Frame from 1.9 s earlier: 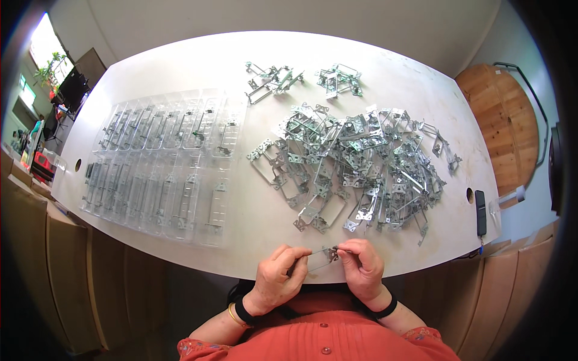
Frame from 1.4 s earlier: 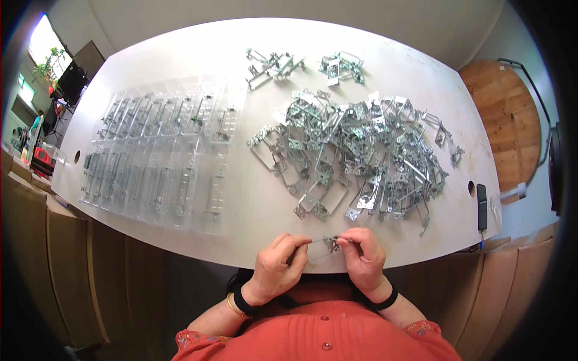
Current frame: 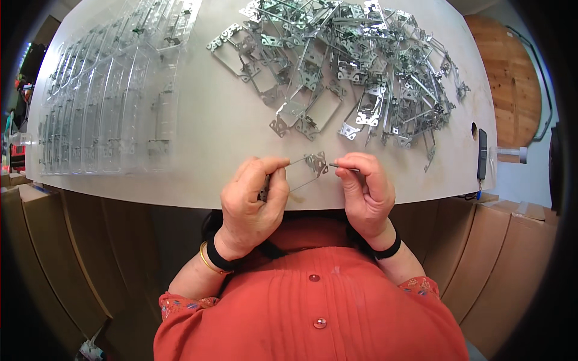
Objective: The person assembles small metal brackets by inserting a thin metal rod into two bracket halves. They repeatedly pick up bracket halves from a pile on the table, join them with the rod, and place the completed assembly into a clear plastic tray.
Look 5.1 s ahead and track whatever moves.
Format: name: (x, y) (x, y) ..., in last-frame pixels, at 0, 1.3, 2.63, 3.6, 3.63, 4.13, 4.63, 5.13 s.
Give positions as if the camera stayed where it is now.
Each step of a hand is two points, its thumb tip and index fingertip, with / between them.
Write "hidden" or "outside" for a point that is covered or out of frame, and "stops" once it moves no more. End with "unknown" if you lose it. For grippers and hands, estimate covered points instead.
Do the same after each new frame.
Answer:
silver metal bracket: (297, 174) (295, 174) (295, 174) (284, 167) (282, 167) (272, 167) (265, 183) (303, 181)
thin metal rod: (342, 167) (339, 169) (347, 172) (325, 180) (324, 179) (312, 198) (348, 165) (346, 159)
left hand: (277, 168)/(284, 161) (278, 167)/(285, 159) (278, 166)/(285, 159) (269, 164)/(262, 161) (273, 168)/(268, 169) (292, 177)/(285, 179) (260, 206)/(262, 202) (284, 201)/(294, 185)
right hand: (340, 168)/(342, 160) (332, 172)/(338, 164) (340, 171)/(347, 165) (319, 185)/(327, 181) (319, 185)/(326, 181) (309, 203)/(313, 198) (344, 169)/(345, 162) (341, 163)/(343, 155)

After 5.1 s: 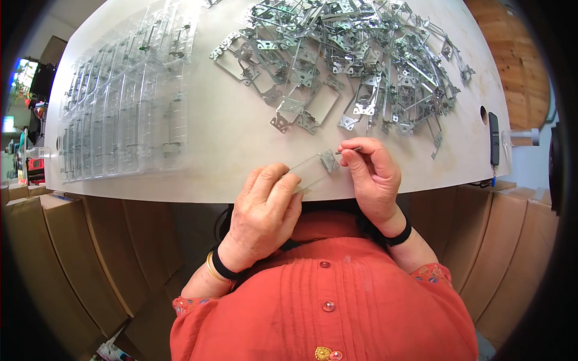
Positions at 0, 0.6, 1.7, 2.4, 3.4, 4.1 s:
left hand: (292, 194)/(298, 178) (292, 191)/(297, 166) (292, 190)/(295, 163) (293, 188)/(295, 162) (289, 186)/(290, 158) unknown
right hand: (345, 154)/(345, 146) (339, 152)/(341, 146) (337, 148)/(339, 143) (335, 147)/(338, 143) (340, 157)/(343, 153) (337, 157)/(344, 155)

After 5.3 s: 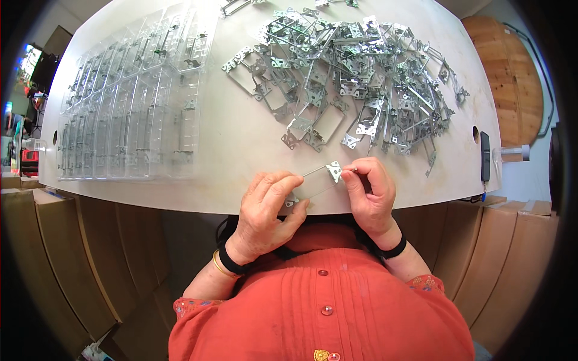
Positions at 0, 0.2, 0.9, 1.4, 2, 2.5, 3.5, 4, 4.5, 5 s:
silver metal bracket: (313, 183) (310, 184) (294, 181) (291, 176) (310, 181) (300, 184) (77, 137) (98, 130) (104, 126) (104, 126)
left hand: (299, 200)/(300, 180) (300, 202)/(302, 192) (271, 174)/(271, 177) (266, 181)/(275, 166) (292, 200)/(290, 197) (287, 208)/(279, 206) (79, 155)/(79, 152) (93, 139)/(91, 135) (100, 136)/(99, 132) (103, 141)/(102, 136)
right hand: (343, 173)/(348, 171) (342, 173)/(347, 172) (349, 173)/(354, 171) (349, 172)/(353, 172) (356, 166)/(358, 167) (360, 166)/(363, 166) (356, 169)/(360, 170) stops

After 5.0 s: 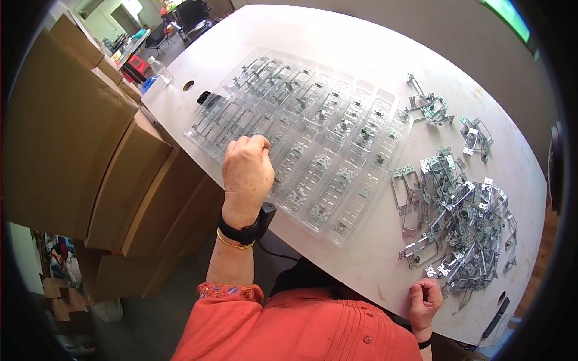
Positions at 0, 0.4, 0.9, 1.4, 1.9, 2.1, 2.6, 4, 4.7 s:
silver metal bracket: (274, 139) (274, 139) (274, 141) (275, 139) (262, 133) (262, 133) (261, 132) (257, 141) (257, 141)
thin metal rod: hidden hidden hidden hidden hidden hidden hidden (421, 292) (400, 304)
left hand: (264, 149)/(265, 145) (260, 148)/(260, 141) (244, 154)/(253, 144) (252, 158)/(259, 148) (259, 163)/(263, 155) (260, 164)/(263, 156) (256, 160)/(262, 149) (349, 245)/(353, 240) (385, 311)/(392, 301)
right hand: (415, 285)/(417, 288) (414, 285)/(417, 287) (415, 284)/(417, 288) (417, 282)/(418, 287) (418, 280)/(419, 285) (418, 280)/(420, 284) (418, 280)/(419, 284) (413, 293)/(416, 293) (390, 309)/(396, 305)

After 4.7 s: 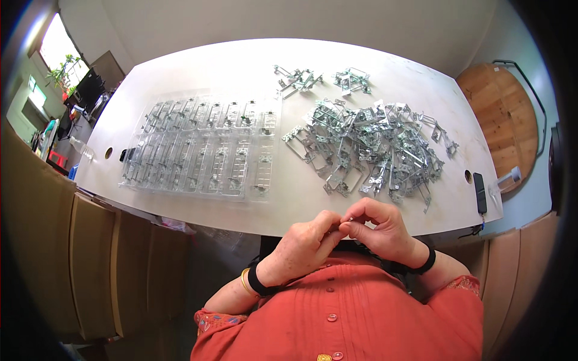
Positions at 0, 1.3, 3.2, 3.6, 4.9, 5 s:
thin metal rod: (350, 219) (315, 208) (310, 215) (309, 217) (304, 218) (304, 217)
left hand: (343, 234)/(341, 221) (316, 213)/(312, 210) (312, 221)/(310, 214) (311, 223)/(309, 215) stops
right hand: (344, 228)/(346, 221) (356, 62)/(360, 55) (299, 81)/(293, 74) (301, 87)/(293, 78) (300, 84)/(295, 84) (299, 82)/(294, 82)

